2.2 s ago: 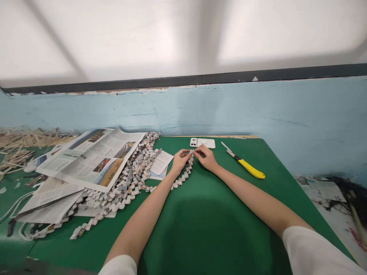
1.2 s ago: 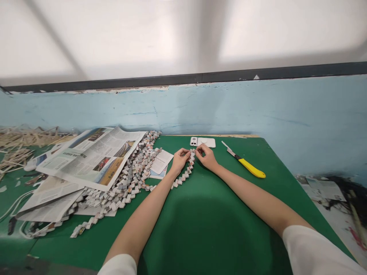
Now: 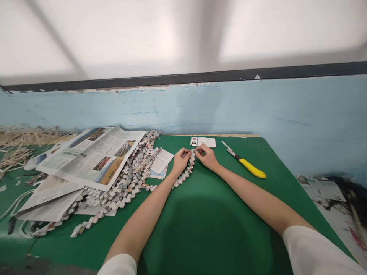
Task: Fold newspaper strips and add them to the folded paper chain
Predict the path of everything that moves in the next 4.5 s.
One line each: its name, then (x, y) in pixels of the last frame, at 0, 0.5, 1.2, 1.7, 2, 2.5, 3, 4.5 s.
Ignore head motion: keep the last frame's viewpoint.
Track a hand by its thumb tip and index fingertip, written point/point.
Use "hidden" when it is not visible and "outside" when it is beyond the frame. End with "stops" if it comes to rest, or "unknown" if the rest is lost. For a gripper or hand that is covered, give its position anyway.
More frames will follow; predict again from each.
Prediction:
left hand: (193, 152)/(191, 154) (192, 153)/(193, 154) (189, 151)/(191, 148) (191, 152)/(194, 148) (190, 150)/(189, 153) (191, 151)/(189, 155) (190, 151)/(185, 155) (188, 151)/(182, 151)
right hand: (195, 151)/(196, 153) (194, 152)/(194, 154) (194, 152)/(196, 156) (195, 152)/(195, 156) (196, 152)/(195, 156) (196, 152)/(195, 156) (195, 153)/(194, 157) (202, 144)/(203, 139)

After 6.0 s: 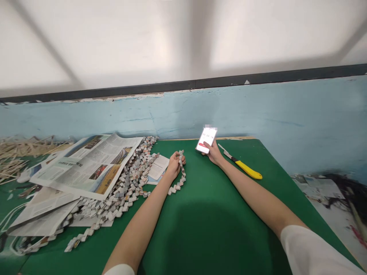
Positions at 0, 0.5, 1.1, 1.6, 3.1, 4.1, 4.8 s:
white smartphone: (206, 140) (205, 140) (208, 136) (212, 136) (202, 146) stops
stack of small newspaper pieces: (158, 168) (158, 168) (158, 168) (158, 168) (158, 168) (166, 163) (158, 161)
left hand: (185, 157)/(179, 156) (186, 157)/(179, 156) (185, 156)/(179, 156) (185, 156)/(179, 156) (192, 158)/(189, 159) (168, 166)/(164, 157) (163, 166)/(163, 154)
right hand: (204, 142)/(207, 136) (206, 141)/(206, 138) (214, 136)/(205, 135) (219, 135)/(208, 136) (192, 156)/(189, 152) (195, 152)/(193, 151) (194, 152)/(193, 152)

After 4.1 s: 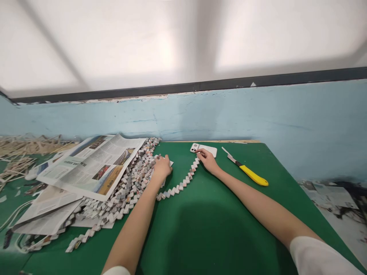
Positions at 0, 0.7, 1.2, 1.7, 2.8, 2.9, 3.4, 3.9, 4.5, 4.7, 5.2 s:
stack of small newspaper pieces: (168, 165) (160, 163) (177, 157) (171, 159) stops
newspaper strip: hidden hidden hidden hidden (180, 152) (184, 154) (194, 170) (189, 156) (191, 155) stops
left hand: (170, 167)/(166, 158) (165, 168)/(166, 156) (175, 150)/(170, 144) unknown

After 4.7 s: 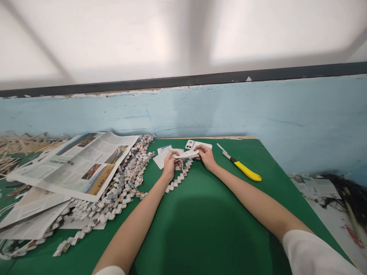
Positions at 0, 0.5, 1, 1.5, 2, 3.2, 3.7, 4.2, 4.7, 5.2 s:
newspaper strip: (186, 154) (188, 153) (186, 153) (186, 154) (187, 158) (187, 157) (187, 158) (190, 163) (191, 160) (190, 155)
left hand: (179, 157)/(179, 155) (186, 155)/(181, 152) (184, 153)/(181, 152) (181, 151)/(181, 153) (186, 155)/(187, 156) (187, 156)/(186, 156) (185, 154)/(187, 157) (189, 158)/(190, 162) (189, 157)/(189, 161) (181, 152)/(183, 155)
right hand: (196, 149)/(195, 150) (198, 147)/(196, 148) (193, 148)/(194, 145) (194, 148)/(196, 143) (192, 152)/(193, 146) (192, 150)/(194, 157) (192, 150)/(195, 158) (188, 157)/(188, 157) (193, 150)/(193, 153) (196, 147)/(197, 152)

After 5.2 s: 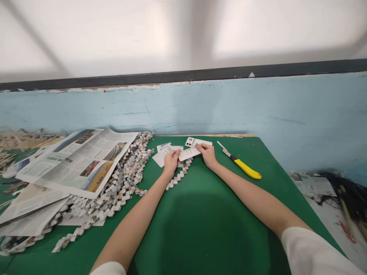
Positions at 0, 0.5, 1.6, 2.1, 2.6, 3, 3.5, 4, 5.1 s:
left hand: (181, 149)/(183, 153) (185, 151)/(187, 154) (182, 151)/(185, 155) (182, 151)/(185, 157) (177, 149)/(178, 149) (178, 148)/(181, 155) (183, 150)/(182, 156) (182, 152)/(182, 150) (189, 155)/(188, 151)
right hand: (196, 144)/(197, 150) (196, 145)/(195, 149) (194, 146)/(194, 143) (197, 144)/(195, 148) (193, 149)/(191, 142) (195, 145)/(197, 149) (194, 147)/(195, 150) (197, 146)/(196, 145) (194, 148)/(193, 148)

